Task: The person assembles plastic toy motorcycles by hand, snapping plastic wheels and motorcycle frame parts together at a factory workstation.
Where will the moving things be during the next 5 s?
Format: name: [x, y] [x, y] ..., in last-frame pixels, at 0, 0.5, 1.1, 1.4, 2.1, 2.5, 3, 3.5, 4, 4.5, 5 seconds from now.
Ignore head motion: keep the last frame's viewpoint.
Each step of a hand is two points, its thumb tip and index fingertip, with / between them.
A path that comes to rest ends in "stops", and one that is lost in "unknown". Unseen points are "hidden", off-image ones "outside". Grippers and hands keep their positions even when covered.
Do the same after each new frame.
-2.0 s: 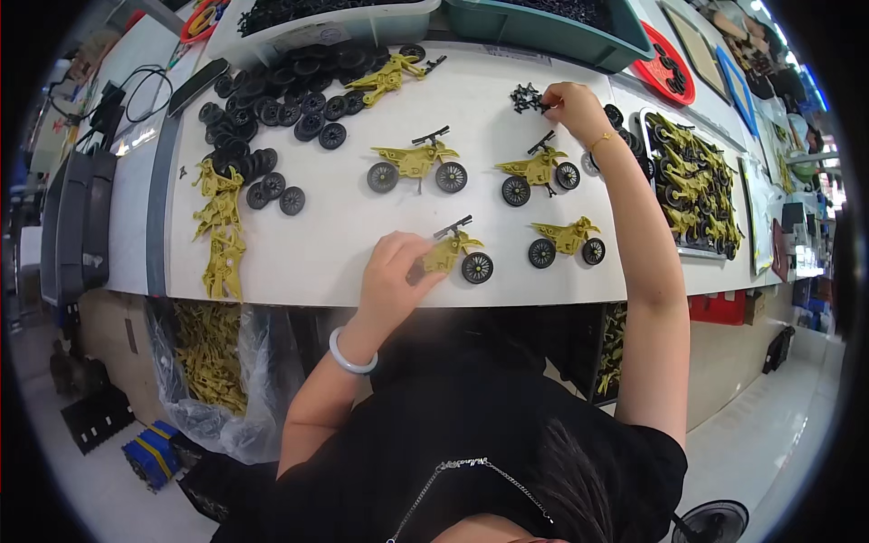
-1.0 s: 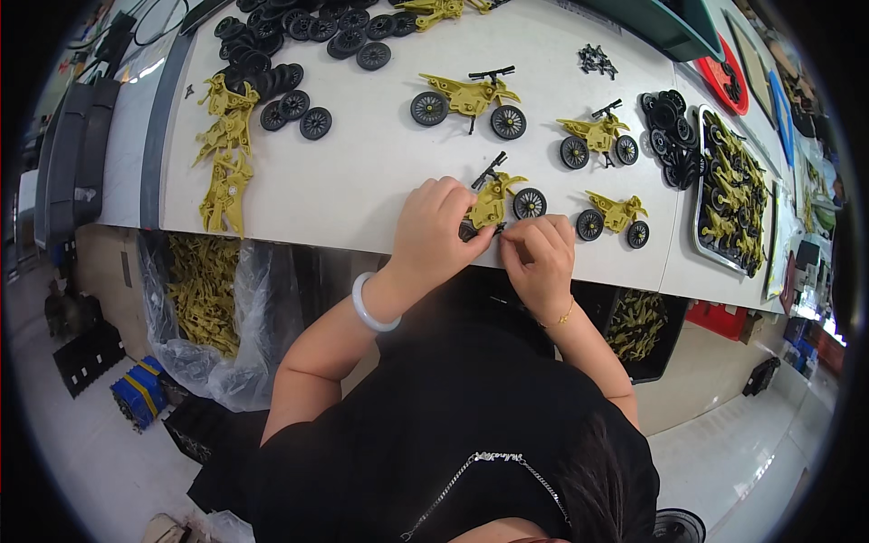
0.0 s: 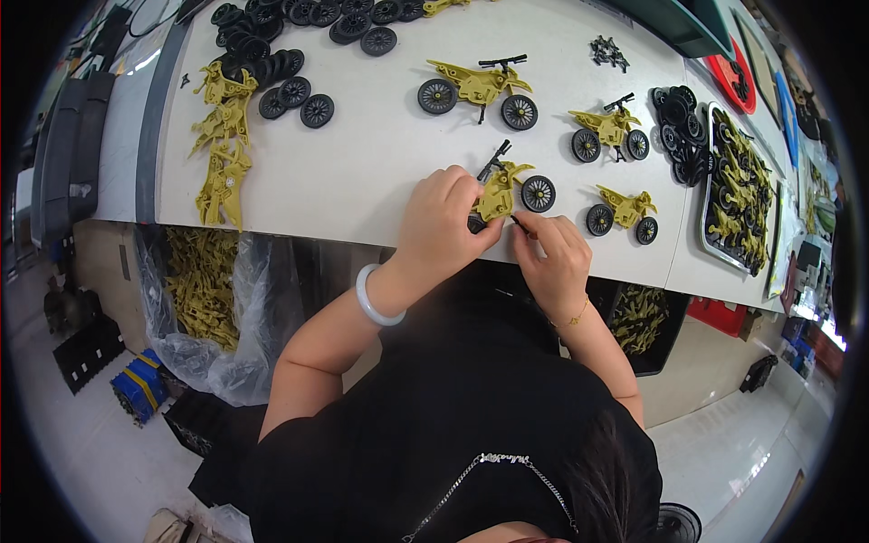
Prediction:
yellow toy motorcycle: [497, 191] [496, 192] [496, 187] [494, 184] [472, 173] stops
yellow toy motorcycle: [626, 210] [626, 210] [626, 210] [626, 210] [626, 210] [644, 218] [618, 222] [612, 224] [612, 223] [614, 222] [618, 216]
small black kickstand: [516, 221] [509, 216] [510, 213] [507, 212] [485, 208] [473, 206] stops
black toy handlebar: hidden hidden hidden hidden outside [690, 154] [638, 198] [626, 204] [624, 203] [635, 206] [634, 196]
small black kickstand: hidden hidden hidden hidden hidden hidden hidden hidden hidden [614, 55] [665, 193]
left hand: [494, 217]/[477, 199] [501, 216]/[474, 210] [495, 216]/[477, 202] [488, 211]/[472, 195] [471, 227]/[483, 207] [618, 261]/[642, 238] [597, 239]/[604, 230] [588, 238]/[600, 233] [592, 237]/[601, 232] [592, 240]/[602, 232] [599, 238]/[606, 229]
right hand: [521, 232]/[520, 218] [514, 225]/[512, 216] [514, 219]/[515, 216] [511, 230]/[514, 208] [526, 1]/[522, 1] [687, 141]/[669, 139] [631, 199]/[621, 188] [620, 210]/[612, 194] [619, 208]/[610, 192] [618, 61]/[614, 59] [654, 195]/[656, 187]

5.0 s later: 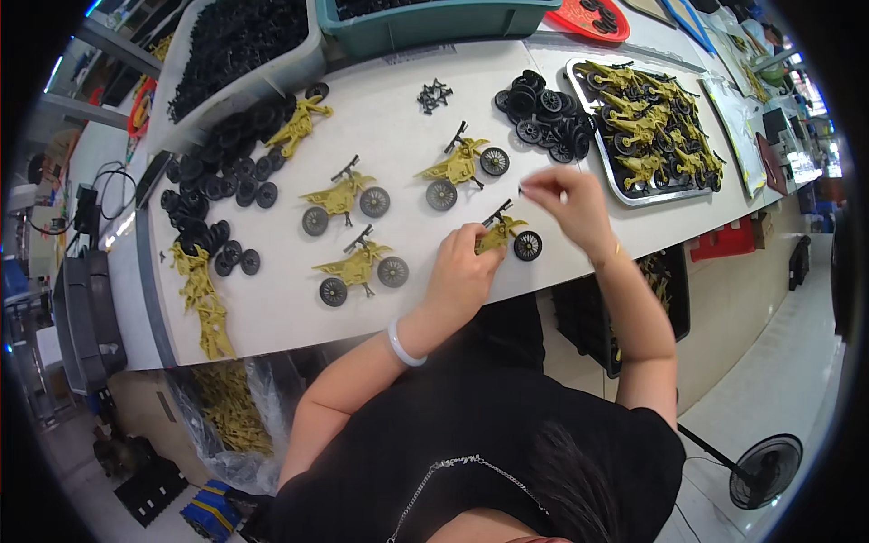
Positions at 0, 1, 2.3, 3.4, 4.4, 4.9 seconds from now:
small black kickstand: [521, 191] [507, 258] [513, 247] stops
yellow motorcycle frame half: [208, 312] [208, 312] [208, 312] [262, 213] [323, 141] [323, 141]
yellow motorcycle frame half: [215, 342] [215, 342] [215, 342] [215, 342] [204, 337] [279, 289]
left hand: [498, 261]/[501, 250] [496, 262]/[498, 246] [323, 243]/[316, 229] [275, 235]/[255, 211] [210, 358]/[197, 342] [291, 306]/[280, 278]
right hand: [525, 195]/[525, 187] [512, 265]/[517, 264] [653, 529]/outside [500, 311]/[493, 293] [490, 302]/[479, 291] [449, 300]/[437, 288]

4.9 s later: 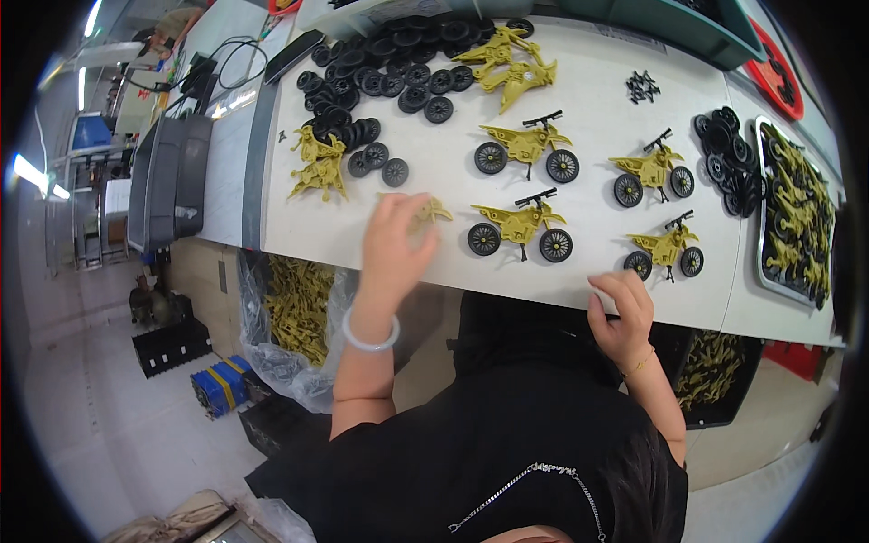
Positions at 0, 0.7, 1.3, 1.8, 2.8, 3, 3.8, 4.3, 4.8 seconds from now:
yellow toy motorcycle: [520, 225] [520, 225] [521, 228] [523, 224] [521, 255] [521, 262] [524, 271] [524, 275] [531, 278]
yellow motorcycle frame half: [422, 212] [404, 209] [518, 225] [522, 221] [520, 252] [519, 259] [522, 270] [521, 274] [528, 276]
left hand: [426, 233]/[425, 199] [396, 236]/[387, 206] [502, 248]/[508, 216] [505, 247]/[510, 218] [527, 261]/[527, 228] [526, 271]/[530, 241] [529, 284]/[536, 257] [530, 286]/[538, 263] [539, 292]/[544, 265]
right hand: [595, 297]/[594, 281] [527, 272]/[546, 266] [525, 263]/[532, 264] [527, 261]/[534, 264] [543, 286]/[548, 273] [549, 294]/[554, 277] [553, 304]/[554, 285] [544, 310]/[552, 292] [553, 301]/[554, 290]

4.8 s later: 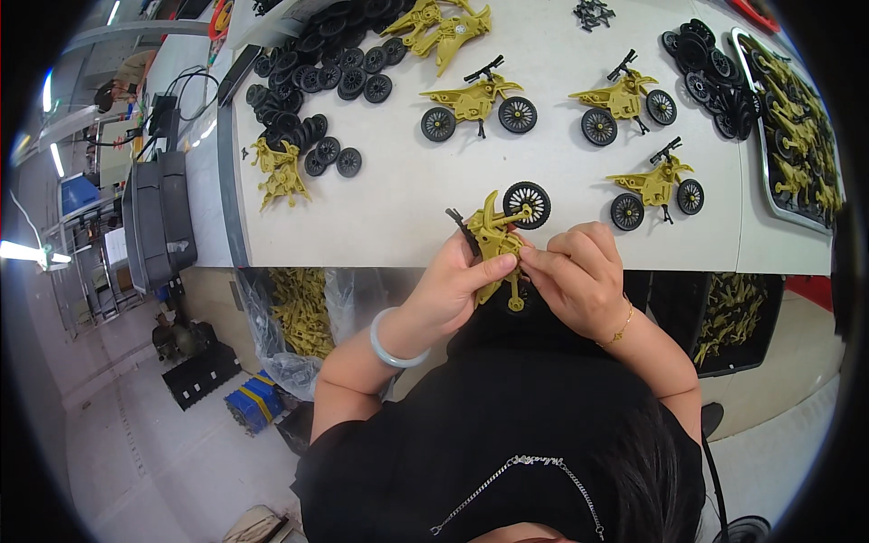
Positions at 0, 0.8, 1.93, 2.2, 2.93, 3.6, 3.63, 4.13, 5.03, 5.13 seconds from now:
yellow toy motorcycle: [498, 244] [502, 258] [500, 274] [501, 273] [508, 266] [518, 262] [519, 263] [526, 257] [528, 243] [526, 243]
yellow motorcycle frame half: [496, 243] [499, 257] [496, 274] [497, 272] [505, 266] [516, 262] [517, 263] [525, 257] [527, 243] [525, 243]
left hand: [512, 258]/[515, 228] [510, 276]/[517, 241] [511, 307]/[517, 254] [508, 313]/[517, 254] [518, 298]/[517, 237] [529, 285]/[528, 238] [533, 286]/[528, 237] [540, 287]/[534, 234] [528, 266]/[535, 241] [530, 270]/[538, 241]
right hand: [532, 266]/[527, 253] [541, 294]/[544, 276] [548, 318]/[542, 302] [548, 317]/[543, 299] [556, 300]/[554, 280] [584, 278]/[611, 225] [573, 271]/[592, 220] [527, 236]/[541, 237] [531, 204]/[547, 213] [529, 202]/[545, 202]

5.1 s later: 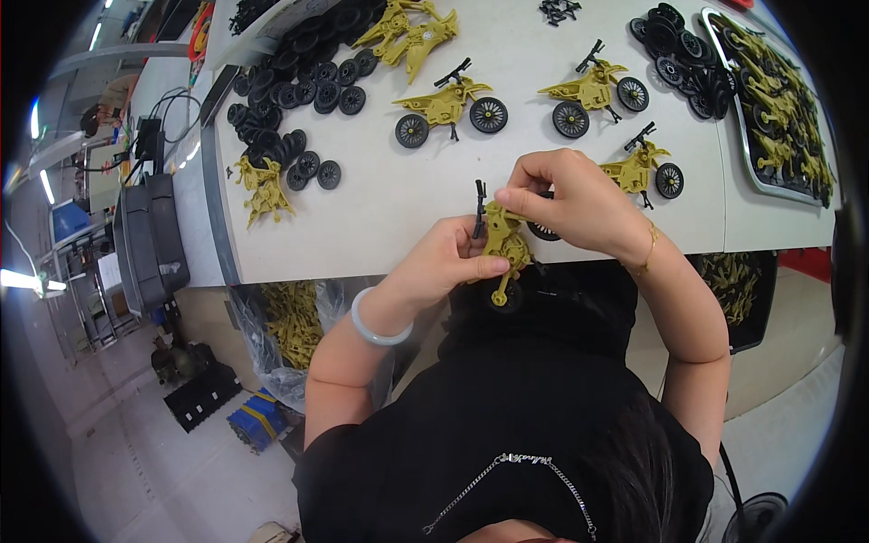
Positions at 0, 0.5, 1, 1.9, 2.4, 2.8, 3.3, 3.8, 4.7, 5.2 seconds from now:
yellow toy motorcycle: [505, 240] [493, 249] [486, 263] [493, 244] [512, 220] [584, 199] hidden [791, 110] hidden hidden
yellow motorcycle frame half: [504, 240] [490, 249] [482, 263] [490, 247] [511, 220] [584, 199] hidden hidden hidden hidden
yellow motorcycle frame half: [257, 175] [257, 175] [257, 175] [257, 175] [257, 175] [257, 175] [257, 175] [257, 175] [227, 177] [470, 196]
left hand: [510, 267]/[518, 237] [487, 277]/[504, 235] [493, 285]/[508, 254] [513, 266]/[508, 215] [488, 219]/[506, 176] [539, 244]/[527, 250] [518, 226]/[510, 191] [527, 232]/[521, 210] [230, 182]/[222, 184] [481, 229]/[475, 204]
right hand: [504, 199]/[521, 199] [530, 287]/[528, 260] [538, 293]/[529, 270] [509, 283]/[524, 252] [526, 249]/[533, 223] [570, 241]/[568, 207] unknown

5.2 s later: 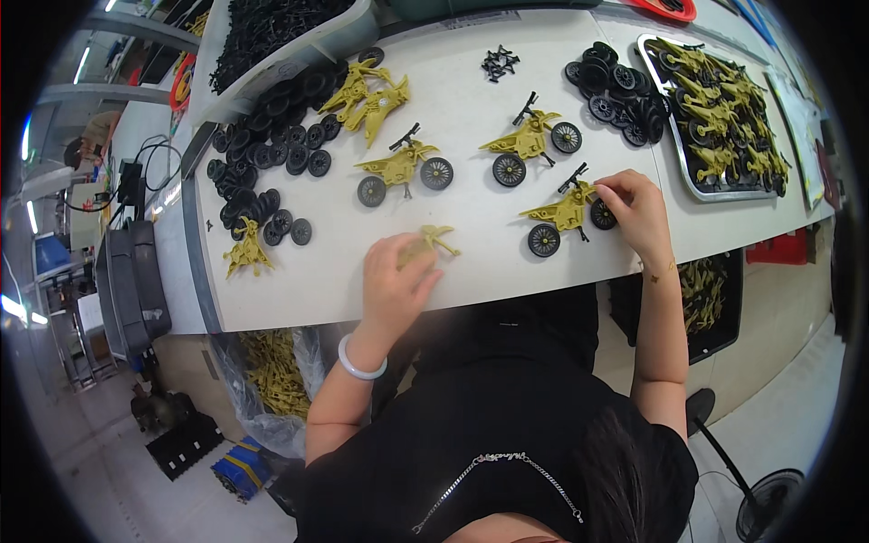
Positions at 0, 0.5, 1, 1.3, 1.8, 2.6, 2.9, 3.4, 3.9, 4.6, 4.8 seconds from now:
yellow toy motorcycle: [568, 213] [538, 232] [533, 239] [534, 238] [534, 237] [529, 239] [528, 238] [511, 250] [497, 278] stops
black toy handlebar: [572, 178] [544, 199] [535, 204] [534, 205] [533, 205] [532, 207] [531, 207] [492, 220] [470, 246] stops
small black kickstand: [582, 235] [551, 258] [546, 262] [543, 264] [546, 265] [538, 265] [538, 265] hidden hidden hidden hidden
yellow motorcycle frame half: [424, 246] [464, 245] [538, 235] [540, 234] [538, 233] [534, 233] [534, 233] [517, 248] [505, 272] stops
left hand: [437, 274]/[430, 252] [459, 275]/[443, 235] [535, 271]/[530, 232] [527, 270]/[530, 237] [525, 265]/[529, 240] [516, 265]/[520, 245] [516, 261]/[515, 245] [507, 263]/[497, 207] [491, 281]/[487, 240] [495, 289]/[493, 254] [496, 293]/[495, 255]
right hand: [602, 190]/[604, 187] [572, 212]/[575, 215] [561, 217]/[561, 216] [563, 217]/[561, 216] [563, 213]/[561, 215] [549, 229]/[559, 224] [549, 229]/[559, 225] [524, 212]/[531, 192] [538, 304]/[534, 286] [529, 300]/[526, 285] [530, 305]/[527, 290]

